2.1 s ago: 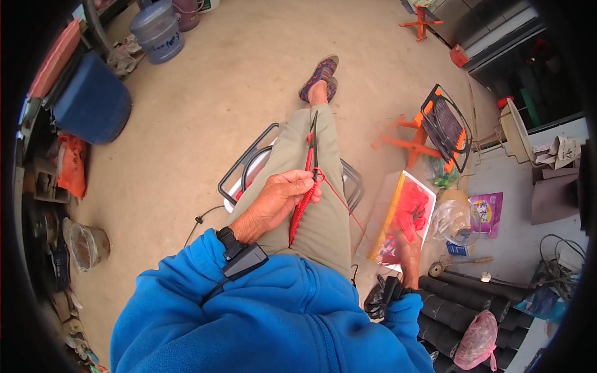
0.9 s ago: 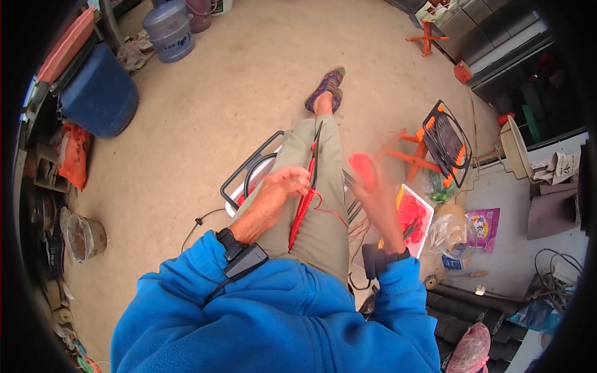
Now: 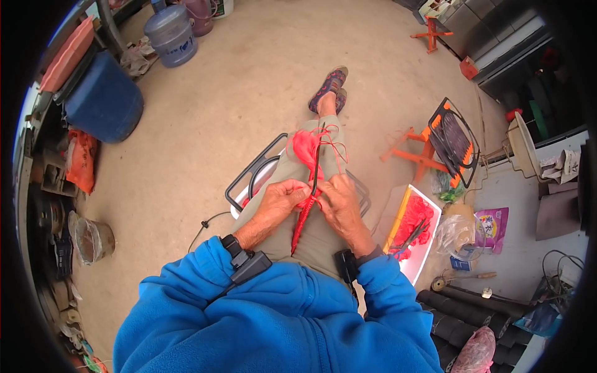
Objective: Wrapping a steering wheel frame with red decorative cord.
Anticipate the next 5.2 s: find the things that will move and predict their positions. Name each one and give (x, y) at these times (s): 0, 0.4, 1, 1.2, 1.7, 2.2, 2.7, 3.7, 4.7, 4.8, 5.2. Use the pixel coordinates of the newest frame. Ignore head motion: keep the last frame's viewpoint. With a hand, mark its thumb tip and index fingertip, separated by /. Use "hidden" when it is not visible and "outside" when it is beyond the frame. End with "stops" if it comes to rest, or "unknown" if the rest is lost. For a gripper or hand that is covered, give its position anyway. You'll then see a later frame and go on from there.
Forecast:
bundle of red cord: (307, 152) (392, 210) (361, 215) (351, 205) (314, 214) (329, 203) (313, 188) (393, 238) (375, 237) (371, 243) (384, 204)
left hand: (308, 191)/(311, 193) (311, 196)/(321, 197) (315, 197)/(323, 195) (316, 198)/(323, 195) (316, 197)/(315, 181) (295, 173)/(297, 180) (292, 167)/(288, 170) (319, 198)/(323, 196) (321, 200)/(323, 193) (320, 200)/(322, 193) (299, 177)/(304, 174)
right hand: (321, 199)/(317, 183) (432, 200)/(422, 202) (355, 208)/(349, 204) (338, 195)/(334, 201) (299, 227)/(306, 223) (327, 208)/(338, 198) (319, 189)/(327, 171) (389, 228)/(390, 229) (369, 235)/(371, 245) (366, 240)/(374, 244) (369, 202)/(376, 187)

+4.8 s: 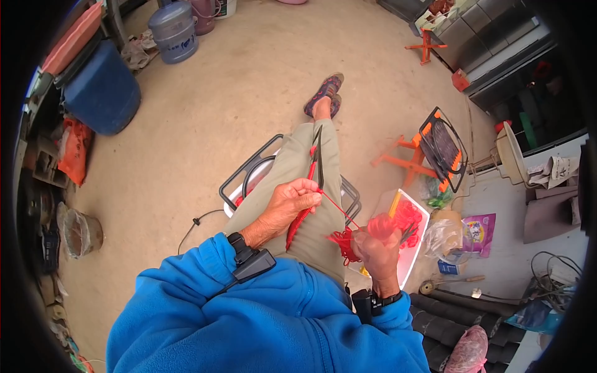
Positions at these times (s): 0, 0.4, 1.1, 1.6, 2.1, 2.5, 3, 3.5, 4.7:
bundle of red cord: (368, 237) (378, 203) (317, 150) (340, 176) (386, 244) (343, 198) (315, 193) (351, 197) (345, 174)
left hand: (317, 196)/(319, 190) (299, 172)/(302, 170) (298, 186)/(298, 184) (311, 191)/(317, 190) (313, 192)/(318, 191) (311, 190)/(317, 190) (317, 191)/(321, 183) (298, 167)/(300, 175) (291, 165)/(290, 174)
right hand: (362, 234)/(371, 238) (363, 201)/(370, 186) (317, 198)/(316, 184) (373, 178)/(368, 174) (383, 232)/(385, 228) (332, 194)/(332, 206) (309, 198)/(309, 207) (345, 199)/(350, 191) (399, 155)/(387, 163)

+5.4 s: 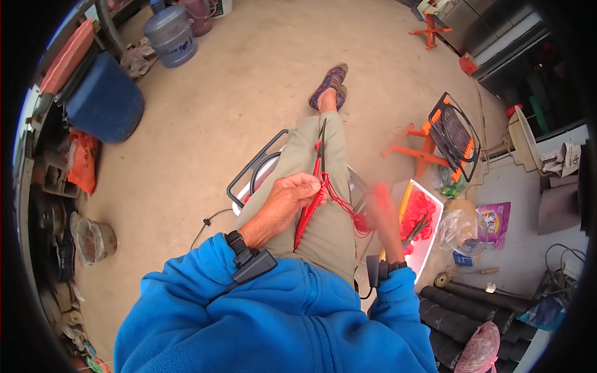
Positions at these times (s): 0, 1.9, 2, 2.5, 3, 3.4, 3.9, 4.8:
bundle of red cord: (376, 207) (392, 183) (345, 155) (405, 186) (463, 248) (336, 136) (315, 154) (339, 166)
left hand: (316, 184)/(321, 186) (305, 149)/(308, 140) (332, 151)/(333, 131) (314, 178)/(320, 182) (315, 178)/(323, 187) (309, 137)/(306, 124) (296, 175)/(296, 177) (314, 181)/(321, 186)
right hand: (367, 197)/(367, 197) (375, 186)/(385, 164) (346, 167)/(355, 126) (431, 163)/(427, 168) (480, 236)/(475, 236) (343, 149)/(343, 114) (326, 183)/(324, 173) (354, 176)/(354, 166)

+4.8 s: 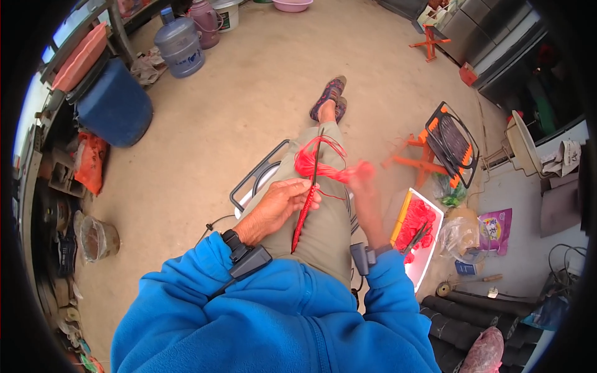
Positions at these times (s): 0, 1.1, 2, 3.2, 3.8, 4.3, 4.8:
bundle of red cord: (334, 171) (341, 184) (397, 188) (300, 178) (425, 241) (337, 193) (364, 223)
left hand: (309, 184)/(316, 188) (302, 188)/(312, 189) (324, 195)/(323, 184) (295, 163)/(291, 170) (299, 174)/(305, 185) (306, 185)/(312, 189) (311, 184)/(322, 188)
right hand: (348, 180)/(349, 170) (328, 190)/(329, 195) (369, 196)/(371, 193) (296, 178)/(301, 168) (443, 224)/(436, 229) (331, 187)/(332, 194) (360, 221)/(367, 237)

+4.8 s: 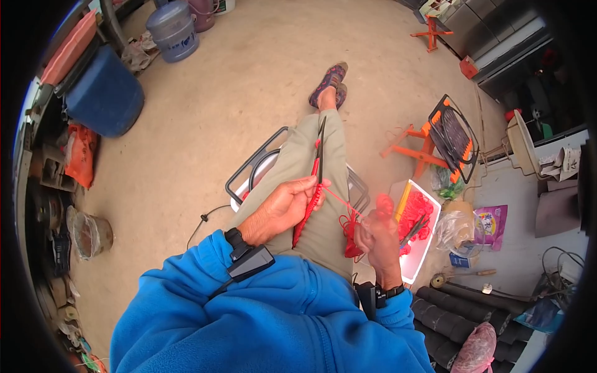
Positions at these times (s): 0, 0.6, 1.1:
bundle of red cord: (371, 222) (373, 176) (307, 151)
left hand: (316, 179)/(327, 183) (302, 169)/(306, 166) (284, 152)/(285, 150)
right hand: (367, 219)/(373, 236) (364, 179)/(373, 157) (338, 167)/(343, 147)

